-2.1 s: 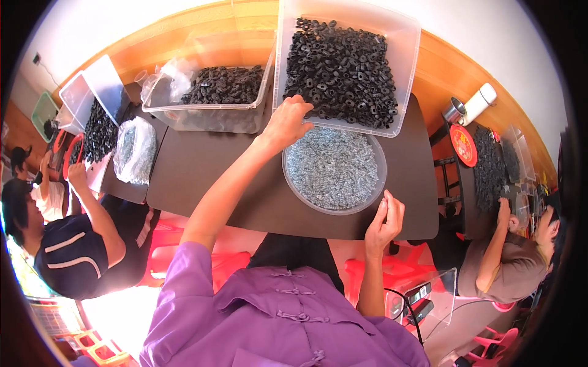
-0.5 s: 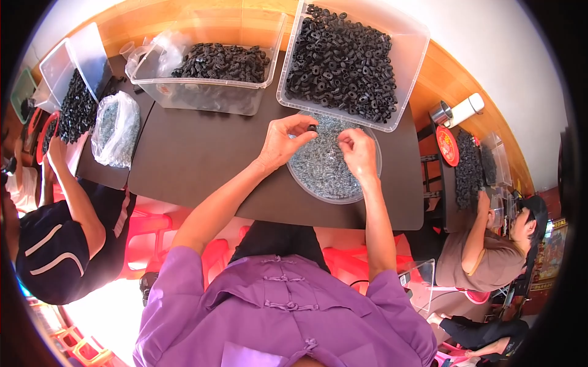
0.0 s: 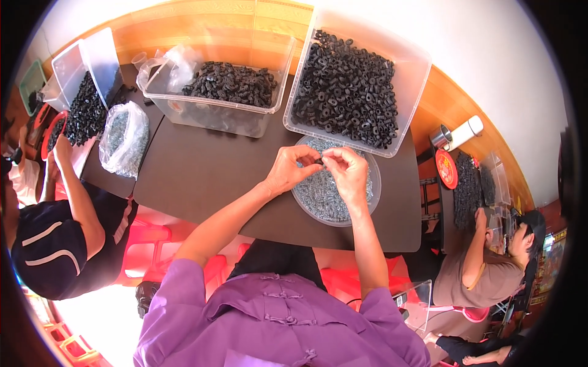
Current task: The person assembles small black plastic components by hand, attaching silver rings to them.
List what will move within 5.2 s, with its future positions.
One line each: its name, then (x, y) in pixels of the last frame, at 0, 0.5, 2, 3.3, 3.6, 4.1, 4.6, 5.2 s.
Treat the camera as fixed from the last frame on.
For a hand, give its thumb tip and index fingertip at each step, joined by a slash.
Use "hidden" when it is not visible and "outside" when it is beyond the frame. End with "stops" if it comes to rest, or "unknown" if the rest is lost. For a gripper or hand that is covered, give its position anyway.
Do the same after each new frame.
left hand: (320, 167)/(317, 159) (316, 160)/(313, 153) (320, 167)/(322, 159) (319, 165)/(318, 160) (318, 167)/(317, 162) (320, 171)/(317, 175) (319, 169)/(319, 171) (265, 87)/(262, 67)
right hand: (325, 158)/(326, 152) (330, 146)/(329, 140) (329, 160)/(329, 156) (322, 173)/(326, 155) (317, 175)/(325, 160) (319, 175)/(325, 167) (318, 177)/(329, 155) (379, 213)/(383, 205)

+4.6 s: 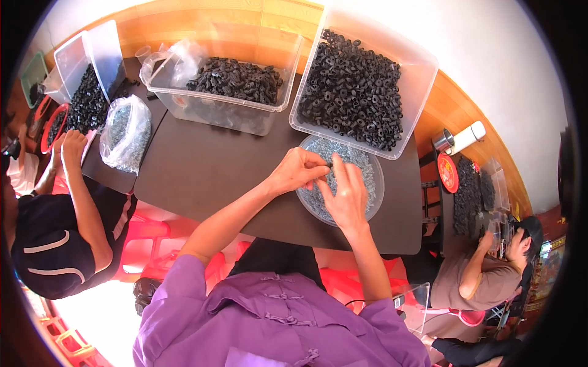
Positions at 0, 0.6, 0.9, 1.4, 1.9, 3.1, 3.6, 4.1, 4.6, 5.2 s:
small black plastic ring component: hidden hidden hidden (314, 141) (319, 155) (325, 166) (325, 172) (324, 169) stops
left hand: (325, 170)/(325, 172) (275, 87)/(273, 66) (293, 125)/(298, 121) (312, 145)/(315, 137) (316, 156)/(319, 152) (322, 169)/(323, 163) (324, 176)/(324, 170) (321, 171)/(322, 166) stops
right hand: (324, 178)/(336, 157) (382, 216)/(385, 208) (379, 216)/(380, 211) (368, 202)/(369, 198) (350, 173)/(351, 170) (341, 163)/(341, 163) (329, 170)/(335, 168) (332, 169)/(336, 168) (364, 154)/(367, 144) (369, 152)/(368, 146)

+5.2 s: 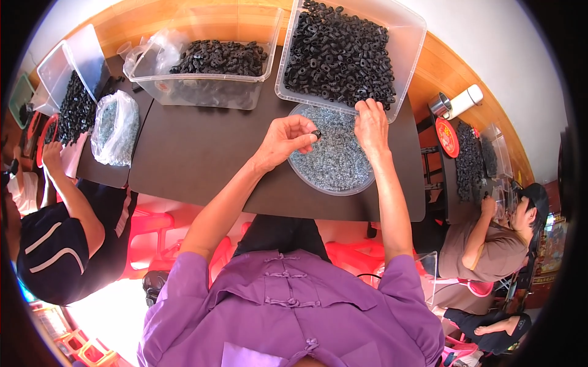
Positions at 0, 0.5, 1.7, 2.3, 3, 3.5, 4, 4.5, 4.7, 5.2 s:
small black plastic mating piece: hidden (341, 131) (322, 140) (322, 136) (322, 139) hidden hidden hidden hidden hidden
left hand: (314, 137)/(314, 133) (315, 137)/(318, 133) (316, 145)/(317, 142) (313, 143)/(314, 139) (313, 142)/(314, 138) (312, 141)/(312, 144) (243, 43)/(242, 42) (333, 93)/(337, 90) (345, 116)/(346, 107) (321, 119)/(328, 107)
right hand: (362, 118)/(360, 112) (343, 131)/(339, 124) (325, 141)/(328, 139) (321, 141)/(324, 130) (319, 146)/(326, 131) (314, 147)/(319, 139) (357, 166)/(367, 156) (381, 184)/(385, 175) (376, 184)/(377, 176) (380, 179)/(380, 173)

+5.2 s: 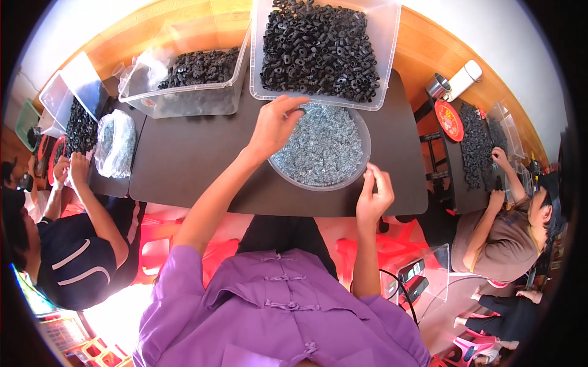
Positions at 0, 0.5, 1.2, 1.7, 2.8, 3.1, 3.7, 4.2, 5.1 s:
small black plastic ring component: (301, 109) (270, 147) (287, 147) (311, 142) (300, 136) (298, 135) (304, 152) (298, 153) (293, 151)
tiny silver ring: hidden hidden (323, 131) (313, 139) (318, 132) (324, 136) (309, 147) hidden hidden
left hand: (299, 114)/(305, 102) (267, 146)/(267, 138) (284, 149)/(288, 142) (308, 147)/(307, 141) (303, 130)/(304, 128) (298, 137)/(302, 129) (302, 157)/(301, 146) (299, 157)/(299, 145) (292, 156)/(292, 149)
right hand: (371, 171)/(370, 164) (334, 128)/(336, 126) (325, 133)/(324, 130) (317, 137)/(316, 134) (320, 140)/(321, 130) (325, 140)/(326, 134) (312, 149)/(314, 144) (303, 160)/(302, 152) (341, 93)/(343, 89)

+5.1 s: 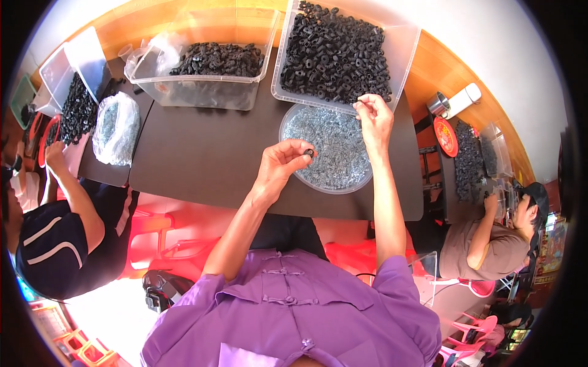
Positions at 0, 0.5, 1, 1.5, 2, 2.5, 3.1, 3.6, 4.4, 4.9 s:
small black plastic ring component: hidden hidden hidden hidden hidden hidden hidden hidden (335, 103) (294, 148)
left hand: (309, 157)/(309, 150) (312, 160)/(315, 151) (314, 164)/(318, 156) (317, 162)/(317, 155) (313, 156)/(317, 150) (318, 159)/(317, 153) (310, 157)/(312, 163) (230, 45)/(213, 32) (337, 108)/(333, 101) (296, 153)/(294, 148)
right hand: (356, 103)/(359, 99) (328, 158)/(325, 149) (324, 161)/(324, 155) (326, 159)/(327, 158) (321, 160)/(324, 145) (317, 165)/(327, 148) (308, 165)/(318, 151) (378, 170)/(380, 160) (376, 176)/(375, 169) (350, 142)/(351, 138)

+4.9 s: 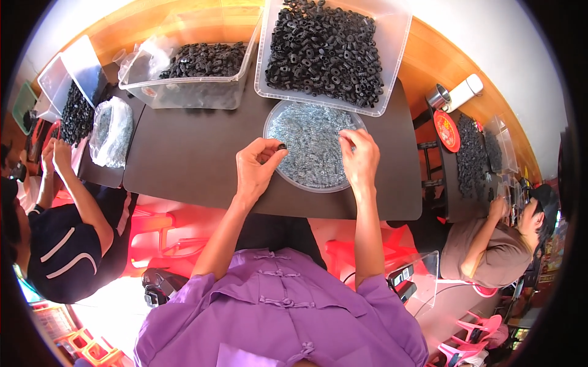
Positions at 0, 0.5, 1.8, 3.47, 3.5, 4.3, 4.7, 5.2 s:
right hand: (342, 139)/(343, 135) (332, 130)/(333, 125) (323, 141)/(323, 138) (298, 151)/(298, 147) (298, 152)/(298, 147) (339, 84)/(337, 78) (341, 90)/(340, 85) (337, 83)/(336, 78)

